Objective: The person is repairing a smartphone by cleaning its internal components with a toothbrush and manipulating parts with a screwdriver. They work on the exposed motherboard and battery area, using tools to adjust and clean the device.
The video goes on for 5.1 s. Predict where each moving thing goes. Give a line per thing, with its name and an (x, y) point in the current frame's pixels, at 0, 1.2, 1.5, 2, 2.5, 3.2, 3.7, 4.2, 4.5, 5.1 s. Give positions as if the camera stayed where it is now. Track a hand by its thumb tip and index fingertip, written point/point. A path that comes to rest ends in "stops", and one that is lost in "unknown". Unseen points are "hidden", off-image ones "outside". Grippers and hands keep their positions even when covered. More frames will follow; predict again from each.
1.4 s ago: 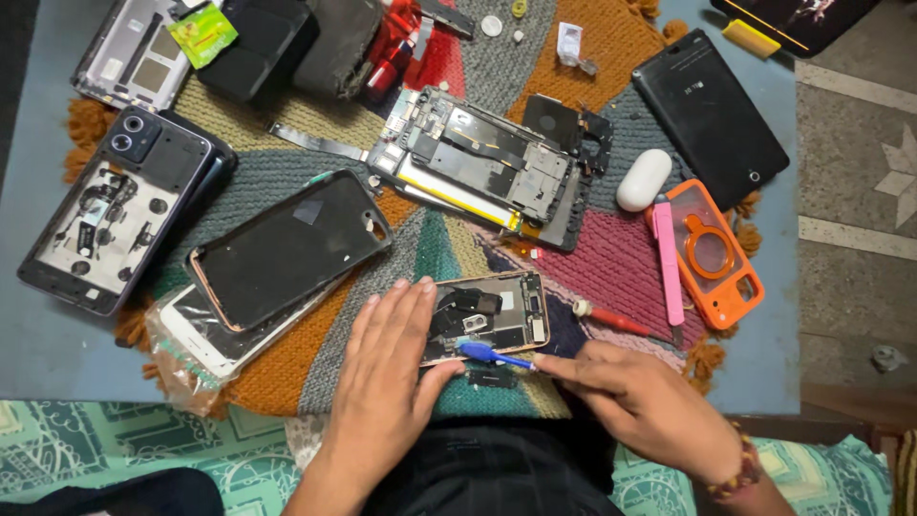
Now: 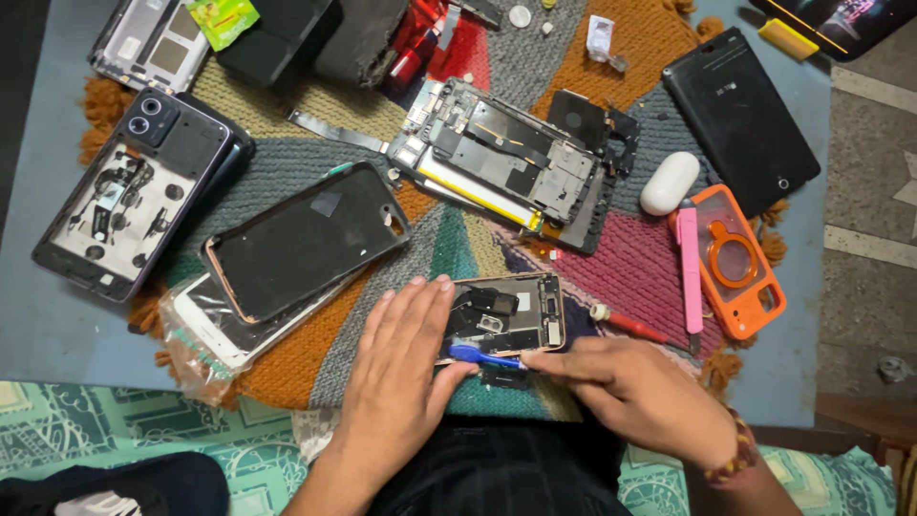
blue and pink toothbrush: (521, 364) (537, 345) (546, 348) (535, 361) (529, 356) (519, 357) (552, 354) (518, 354) (527, 348) (536, 349)
right hand: (597, 386)/(538, 352) (599, 375)/(542, 337) (599, 376)/(543, 337) (597, 383)/(537, 348) (593, 380)/(536, 347) (592, 381)/(535, 348) (595, 379)/(537, 343) (586, 377)/(529, 343) (591, 377)/(535, 342) (578, 384)/(543, 347)

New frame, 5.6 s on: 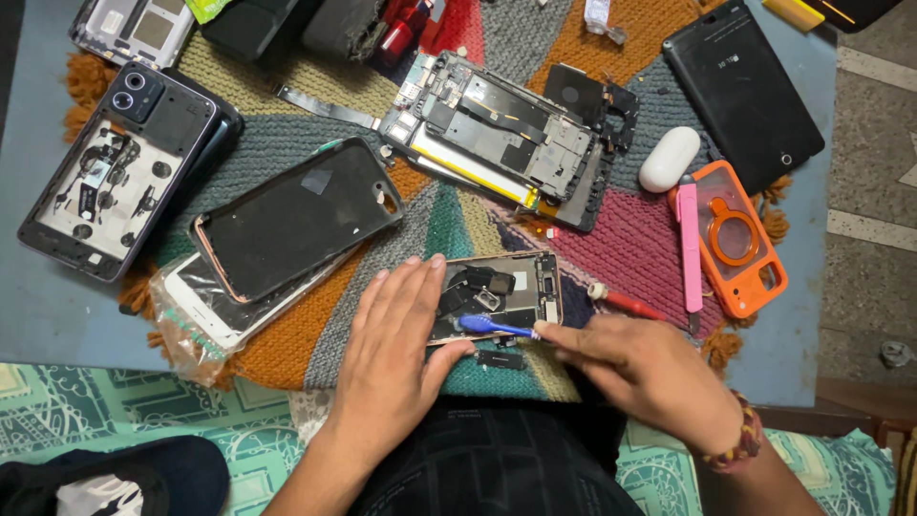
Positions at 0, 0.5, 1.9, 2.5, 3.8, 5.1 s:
blue and pink toothbrush: (534, 333) (537, 328) (541, 327) (539, 337) (534, 346) (512, 339)

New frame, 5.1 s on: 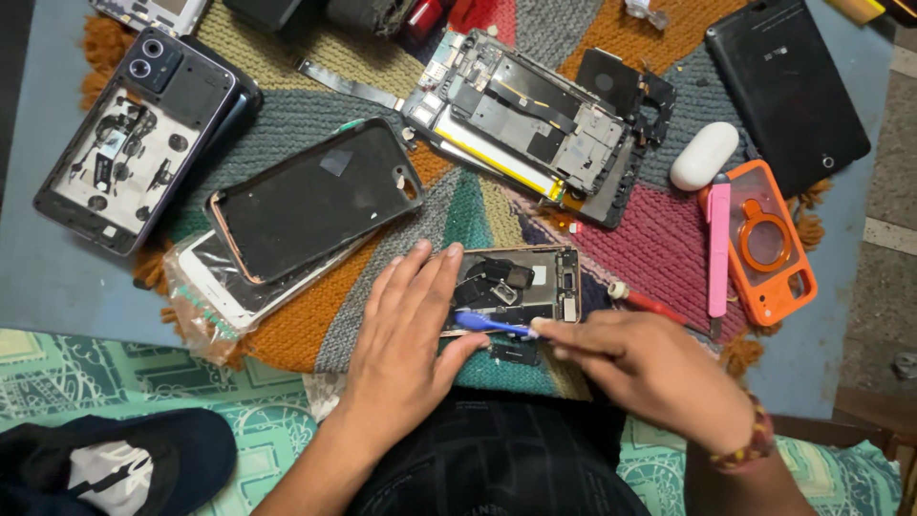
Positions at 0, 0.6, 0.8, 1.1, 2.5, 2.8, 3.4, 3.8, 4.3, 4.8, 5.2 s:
blue and pink toothbrush: (533, 333) (559, 324) (561, 324) (665, 231) (643, 216) stops
red-handled screwdriver: (661, 310) (661, 310) (661, 310) (661, 310) (602, 339) (590, 345) (584, 342) (581, 343) (582, 345) (583, 344) (576, 360)
left hand: (485, 341)/(453, 248) (484, 342)/(450, 249) (484, 343)/(449, 249) (484, 341)/(471, 273) (484, 336)/(480, 308) (483, 336)/(479, 309) (516, 411)/(511, 371) (514, 378)/(507, 343) (534, 378)/(522, 342) (494, 333)/(485, 293) (487, 335)/(481, 300)
right hand: (589, 361)/(547, 320) (582, 356)/(553, 313) (598, 354)/(566, 309) (673, 281)/(677, 232) (597, 336)/(613, 335) (556, 341)/(576, 337) (548, 334)/(569, 336) (546, 335)/(569, 338) (545, 336)/(568, 341) (547, 339)/(568, 341) (535, 350)/(558, 355)

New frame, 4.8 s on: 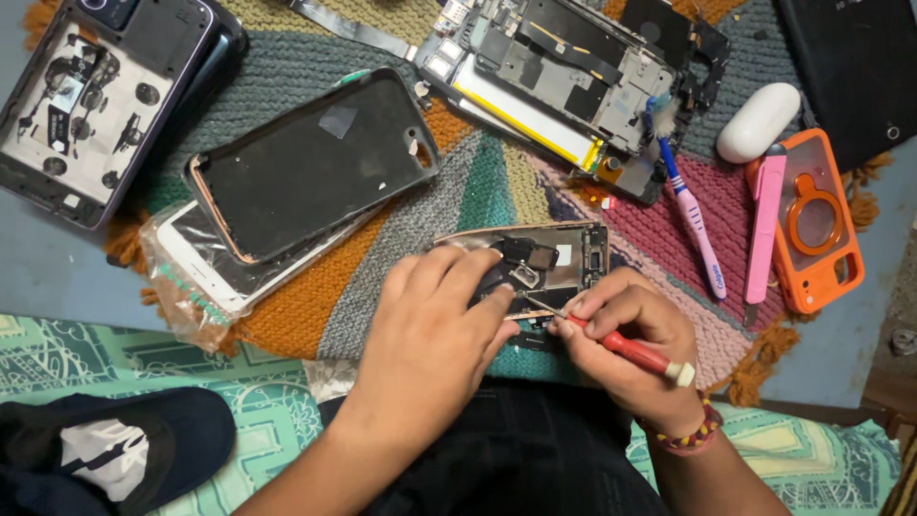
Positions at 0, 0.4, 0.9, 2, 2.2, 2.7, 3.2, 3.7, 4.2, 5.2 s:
left hand: (519, 331)/(511, 287) (509, 331)/(504, 292) (510, 333)/(504, 295) (497, 319)/(498, 301) (501, 316)/(498, 301) (503, 322)/(500, 300) (505, 320)/(502, 294) (505, 323)/(497, 308) (500, 321)/(494, 305) (502, 319)/(502, 294)

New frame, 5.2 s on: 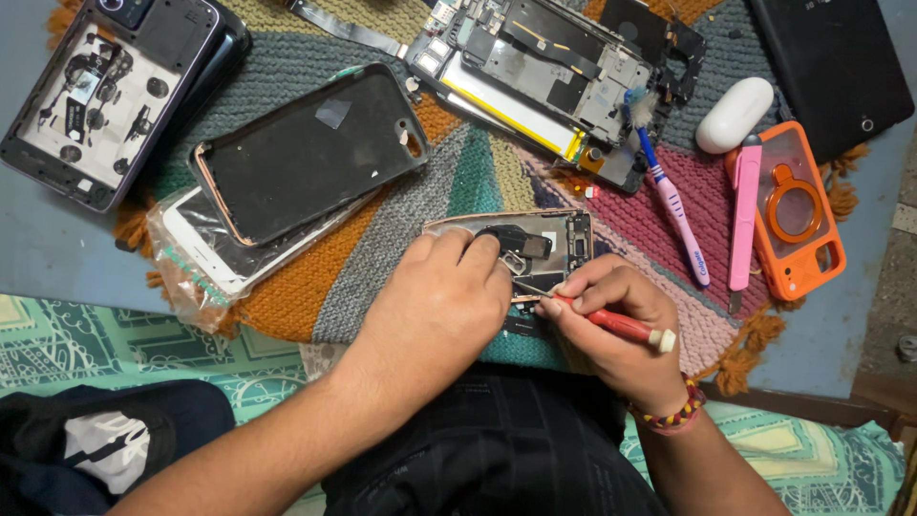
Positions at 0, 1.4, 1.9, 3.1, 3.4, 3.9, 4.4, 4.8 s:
red-handled screwdriver: (592, 312) (613, 304) (616, 303) (553, 348) (548, 349) stops
left hand: (490, 302)/(490, 280) (518, 297)/(503, 288) (509, 297)/(501, 285) (480, 321)/(485, 279) (479, 320)/(486, 273) (476, 319)/(485, 267) (482, 315)/(484, 273) (478, 312)/(482, 276)
right hand: (558, 310)/(579, 313) (575, 298)/(599, 294) (577, 295)/(601, 294) (518, 322)/(513, 288) (513, 318)/(507, 273) (512, 317)/(503, 272) (515, 321)/(502, 284) (514, 314)/(500, 275)

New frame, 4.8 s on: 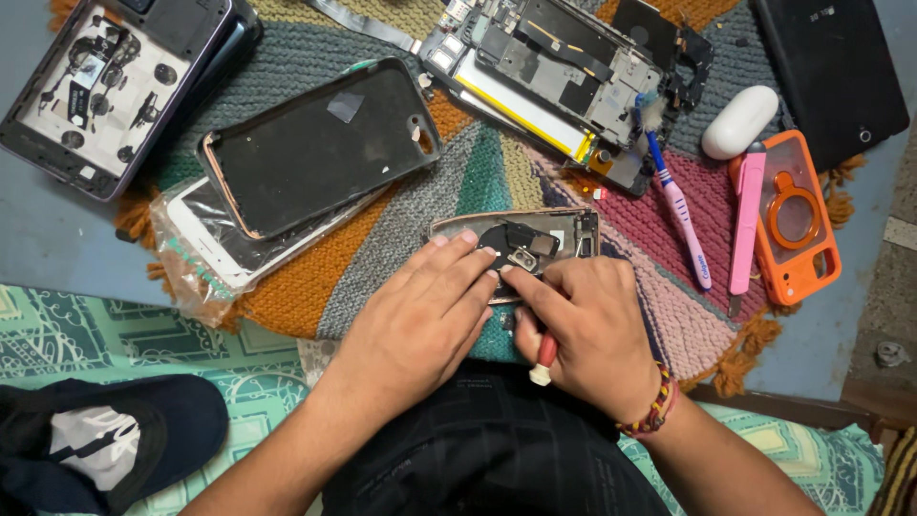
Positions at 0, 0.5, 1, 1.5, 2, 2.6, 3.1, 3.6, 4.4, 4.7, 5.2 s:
red-handled screwdriver: (549, 345) (542, 343) (657, 352) (609, 332) (613, 328) (622, 318) (595, 328) (580, 306) (543, 301) (547, 293) (556, 293)
left hand: (487, 311)/(492, 275) (486, 313)/(490, 272) (493, 317)/(499, 277) (499, 319)/(499, 272) (497, 315)/(501, 278) (493, 320)/(505, 294) stops
right hand: (521, 314)/(509, 274) (520, 315)/(507, 270) (623, 319)/(619, 288) (580, 325)/(596, 319) (583, 322)/(607, 313) (626, 327)/(658, 309) (590, 333)/(626, 332) (583, 319)/(618, 311) (572, 352)/(556, 308) (578, 345)/(553, 295) (581, 347)/(556, 301)

